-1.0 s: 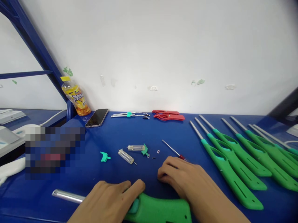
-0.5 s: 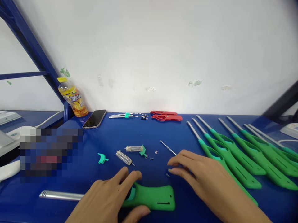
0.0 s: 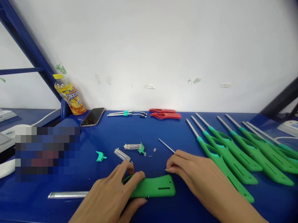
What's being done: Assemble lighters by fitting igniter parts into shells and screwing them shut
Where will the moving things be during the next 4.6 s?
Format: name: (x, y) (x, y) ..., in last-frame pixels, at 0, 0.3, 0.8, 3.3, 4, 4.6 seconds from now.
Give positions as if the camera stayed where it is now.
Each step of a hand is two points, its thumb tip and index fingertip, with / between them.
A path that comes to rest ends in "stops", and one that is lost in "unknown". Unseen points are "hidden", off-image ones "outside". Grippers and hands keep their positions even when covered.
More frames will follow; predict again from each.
green utility lighter: (117, 191) (118, 192) (118, 193) hidden (115, 198) (115, 198)
tiny metal screw: (166, 170) (169, 169) (170, 177) hidden hidden hidden
left hand: (134, 191)/(144, 174) (137, 193)/(145, 173) (143, 192)/(163, 177) unknown
right hand: (172, 165)/(170, 173) (175, 165)/(171, 173) (175, 175)/(175, 187) (172, 187)/(173, 199) (170, 184)/(172, 197) (174, 188)/(175, 200)

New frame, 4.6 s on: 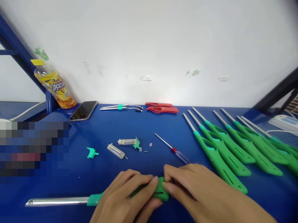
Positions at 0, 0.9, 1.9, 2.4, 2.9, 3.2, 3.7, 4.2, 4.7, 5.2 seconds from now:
small screwdriver with red and clear handle: (174, 150) (174, 150) (184, 142) (196, 170) (184, 169) (182, 172) (179, 170) (177, 180) (178, 177) (178, 170)
left hand: (160, 193)/(161, 183) (160, 192)/(161, 180) (156, 195)/(162, 180) (152, 194)/(164, 182) (156, 195)/(164, 182) stops
right hand: (170, 182)/(171, 195) (175, 176)/(179, 184) (193, 142)/(196, 143) (201, 150)/(194, 154) (182, 156)/(180, 157) (175, 165)/(174, 160) (174, 169)/(160, 147) (168, 187)/(153, 168) (175, 174)/(161, 157) (176, 165)/(162, 156)

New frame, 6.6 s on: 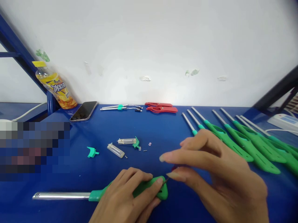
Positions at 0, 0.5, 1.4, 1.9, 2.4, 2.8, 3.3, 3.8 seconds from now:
small screwdriver with red and clear handle: (173, 171) (172, 172) (173, 179) (173, 178) (172, 177) (171, 172) (174, 176) (180, 145)
right hand: (172, 165)/(161, 157) (176, 166)/(153, 159) (172, 175)/(156, 168) (167, 176)/(161, 162) (169, 175)/(159, 163) (175, 166)/(163, 163) (166, 173)/(171, 176) (189, 138)/(192, 137)

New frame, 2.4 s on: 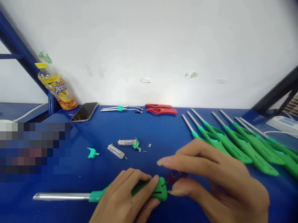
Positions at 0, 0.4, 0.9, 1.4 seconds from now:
small screwdriver with red and clear handle: (171, 178) (171, 173) (174, 177) (179, 146)
right hand: (169, 175)/(159, 164) (174, 167)/(163, 164) (165, 174)/(170, 176) (188, 140)/(191, 139)

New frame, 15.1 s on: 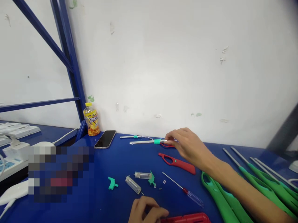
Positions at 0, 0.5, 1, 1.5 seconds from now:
metal nozzle tube with teal collar and wires: (156, 142) (161, 193) (156, 204) (153, 210)
right hand: (165, 141)/(165, 141) (180, 187)/(173, 191) (176, 195)/(169, 197) (170, 197)/(166, 200)

